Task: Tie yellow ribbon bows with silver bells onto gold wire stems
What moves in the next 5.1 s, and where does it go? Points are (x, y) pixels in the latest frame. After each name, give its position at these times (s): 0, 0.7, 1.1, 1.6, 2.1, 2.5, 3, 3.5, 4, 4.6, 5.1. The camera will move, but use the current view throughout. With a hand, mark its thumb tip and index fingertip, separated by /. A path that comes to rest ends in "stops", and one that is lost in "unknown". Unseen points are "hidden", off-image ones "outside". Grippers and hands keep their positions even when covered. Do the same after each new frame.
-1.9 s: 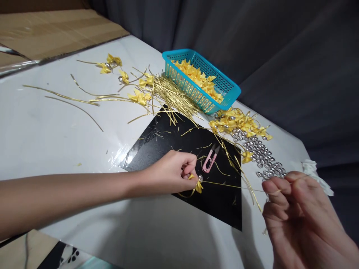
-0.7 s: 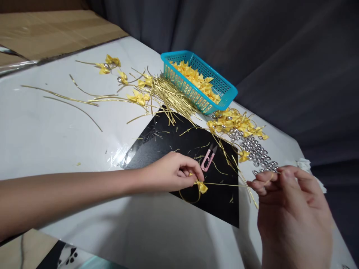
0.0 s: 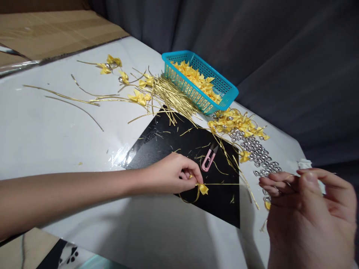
yellow ribbon bow with silver bell and gold wire loop: (201, 188) (204, 176) (204, 179) (202, 175) (201, 170) (202, 182) (204, 186) (205, 180) (209, 185) (202, 173) (194, 188)
left hand: (193, 183)/(200, 186) (201, 171)/(204, 170) (202, 172)/(202, 170) (205, 182)/(203, 172) (198, 172)/(203, 168) (199, 181)/(206, 168) (199, 186)/(203, 176) (211, 179)/(200, 176) (209, 183)/(207, 183) (204, 178)/(206, 163) (192, 193)/(199, 189)
right hand: (295, 171)/(307, 170) (226, 170)/(220, 173) (200, 181)/(208, 176) (207, 179)/(215, 169) (224, 171)/(222, 168) (205, 176)/(201, 173) (203, 176)/(201, 178) (212, 176)/(212, 173) (213, 176)/(214, 174) (253, 166)/(255, 168) (262, 151)/(247, 158)

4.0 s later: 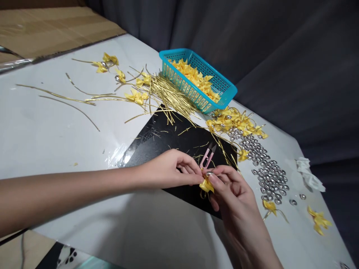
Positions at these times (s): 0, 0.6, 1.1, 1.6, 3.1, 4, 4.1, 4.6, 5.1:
yellow ribbon bow with silver bell and gold wire loop: (206, 185) (199, 173) (191, 188) (191, 172) stops
pink thread snips: (208, 156) (208, 156) (208, 156) (210, 154) (208, 174) (245, 167) (231, 175) (216, 176) (210, 180)
left hand: (206, 182)/(204, 182) (201, 177)/(203, 163) (189, 192)/(196, 188) (210, 168)/(196, 169) (210, 165)/(198, 159) (199, 181)/(208, 168) (199, 180)/(206, 165) stops
right hand: (210, 175)/(211, 173) (250, 165)/(252, 167) (259, 150)/(244, 157) (211, 160)/(213, 160) (192, 174)/(191, 175) (259, 166)/(235, 182) (247, 174)/(235, 192) (220, 174)/(223, 191) (211, 178)/(216, 193)

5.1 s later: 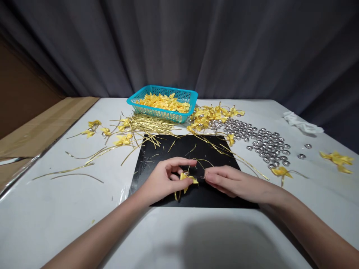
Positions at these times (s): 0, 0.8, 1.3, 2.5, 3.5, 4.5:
yellow ribbon bow with silver bell and gold wire loop: (187, 179) (187, 180) (188, 179) (187, 177) (191, 172) (196, 170)
pink thread snips: (205, 178) (205, 174) (203, 177) (200, 173) (202, 161) (202, 161)
left hand: (195, 182)/(197, 164) (195, 181)/(197, 162) (196, 181)/(197, 163) (193, 178)/(195, 158) (201, 174)/(197, 168) (197, 169)/(196, 174)
right hand: (200, 176)/(216, 187) (203, 170)/(216, 183) (199, 175)/(214, 186) (196, 167)/(210, 183) (197, 166)/(198, 171) (207, 173)/(196, 169)

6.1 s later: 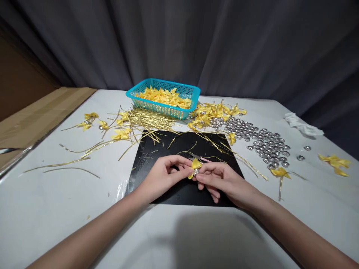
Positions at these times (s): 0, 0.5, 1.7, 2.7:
yellow ribbon bow with silver bell and gold wire loop: (195, 168) (197, 175) (195, 169) (194, 175)
left hand: (195, 170)/(194, 167) (199, 179)/(196, 172) (201, 175)/(196, 166) (195, 172)/(194, 166)
right hand: (194, 177)/(198, 182) (198, 167)/(197, 173) (200, 162)/(198, 164) (198, 174)/(192, 159)

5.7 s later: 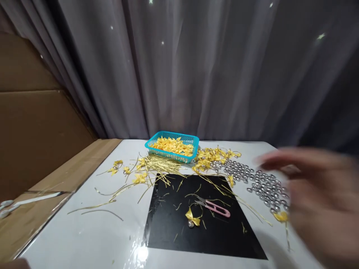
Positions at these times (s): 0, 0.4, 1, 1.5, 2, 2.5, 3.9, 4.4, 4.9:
yellow ribbon bow with silver bell and gold wire loop: (192, 219) (192, 219) (196, 201) (196, 202) (196, 197) (200, 201) (200, 202) (205, 213) (204, 217)

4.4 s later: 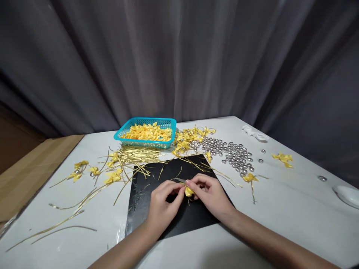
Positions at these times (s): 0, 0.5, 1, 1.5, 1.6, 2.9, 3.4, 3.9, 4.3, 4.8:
yellow ribbon bow with silver bell and gold wire loop: (188, 191) (188, 195) (188, 192) (185, 181) (185, 182) (186, 183) (186, 183) stops
yellow ribbon bow with silver bell: hidden hidden (210, 131) (210, 131) (210, 131) (209, 131) (205, 127) (192, 144) (190, 149) (191, 149)
left hand: (184, 189)/(187, 189) (184, 194)/(186, 197) (181, 190)/(182, 195) (184, 186)/(188, 189) (183, 186)/(187, 189) (188, 181)/(184, 192) stops
right hand: (185, 181)/(188, 190) (183, 185)/(187, 195) (185, 180)/(191, 191) (187, 178)/(187, 186) (186, 179)/(187, 187) (211, 124)/(213, 124) (205, 114)/(206, 116) (190, 131)/(193, 132) (187, 137)/(188, 140) (188, 140)/(187, 142)

